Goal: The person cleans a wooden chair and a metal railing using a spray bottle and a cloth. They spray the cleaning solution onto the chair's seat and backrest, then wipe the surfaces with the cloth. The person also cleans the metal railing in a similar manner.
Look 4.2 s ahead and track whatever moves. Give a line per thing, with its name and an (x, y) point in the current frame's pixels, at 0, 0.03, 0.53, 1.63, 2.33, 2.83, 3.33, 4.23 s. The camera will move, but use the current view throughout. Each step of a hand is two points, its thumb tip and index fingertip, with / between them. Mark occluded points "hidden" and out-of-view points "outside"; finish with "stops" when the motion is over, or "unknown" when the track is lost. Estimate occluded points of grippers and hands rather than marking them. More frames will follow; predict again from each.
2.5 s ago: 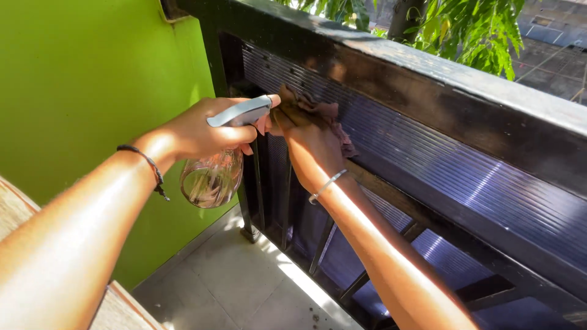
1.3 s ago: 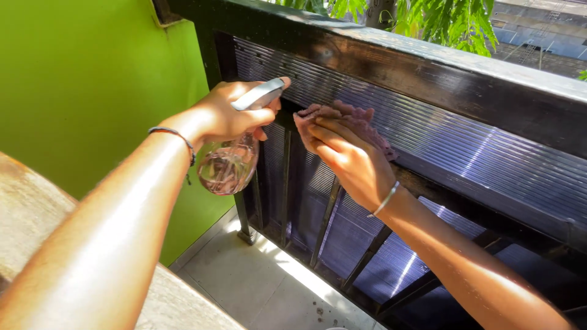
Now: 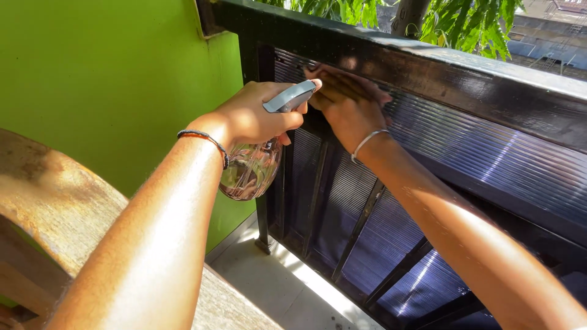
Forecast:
clear pink spray bottle with grey trigger head: (256, 152) (255, 153) (256, 160) (308, 180) (323, 188) (336, 186) (341, 194) (451, 242)
pink cleaning cloth: (350, 90) (357, 92) (432, 122) (424, 150) (429, 150) (478, 173) (533, 199) outside
left hand: (296, 120)/(299, 119) (295, 121)/(298, 120) (294, 133)/(299, 131) (346, 158)/(339, 163) (352, 173)/(368, 161) (360, 179)/(383, 162) (372, 187)/(394, 172) (506, 202)/(509, 183)
right hand: (320, 102)/(308, 93) (328, 105)/(316, 95) (403, 140)/(395, 124) (405, 161)/(389, 146) (392, 161)/(381, 156) (454, 193)/(438, 162) (504, 203)/(501, 183) outside

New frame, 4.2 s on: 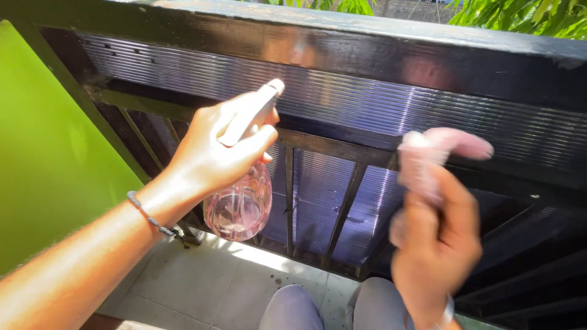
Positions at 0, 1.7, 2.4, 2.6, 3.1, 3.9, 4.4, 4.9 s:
clear pink spray bottle with grey trigger head: (240, 183) hidden (373, 252) (380, 253) (384, 254) (450, 235) (468, 230) (461, 235)
pink cleaning cloth: (431, 160) (350, 103) (474, 136) (521, 145) outside (533, 181) outside outside
right hand: (412, 203)/(422, 174) (347, 119)/(307, 99) (462, 158)/(423, 132) (541, 155)/(496, 139) outside (490, 188)/(491, 163) (548, 188)/(560, 171) (583, 200)/outside

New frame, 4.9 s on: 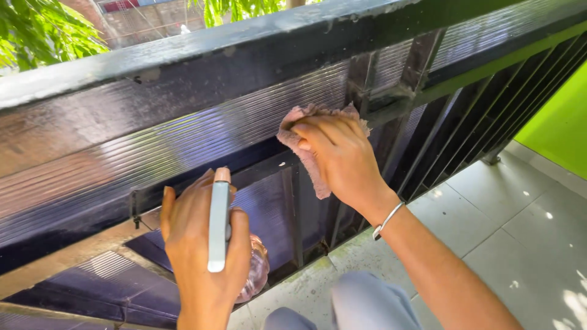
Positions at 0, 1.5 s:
clear pink spray bottle with grey trigger head: (235, 249) (469, 144)
pink cleaning cloth: (319, 138) (445, 75)
left hand: (233, 212)/(232, 189) (457, 123)/(464, 86)
right hand: (300, 148)/(296, 130) (421, 96)/(416, 79)

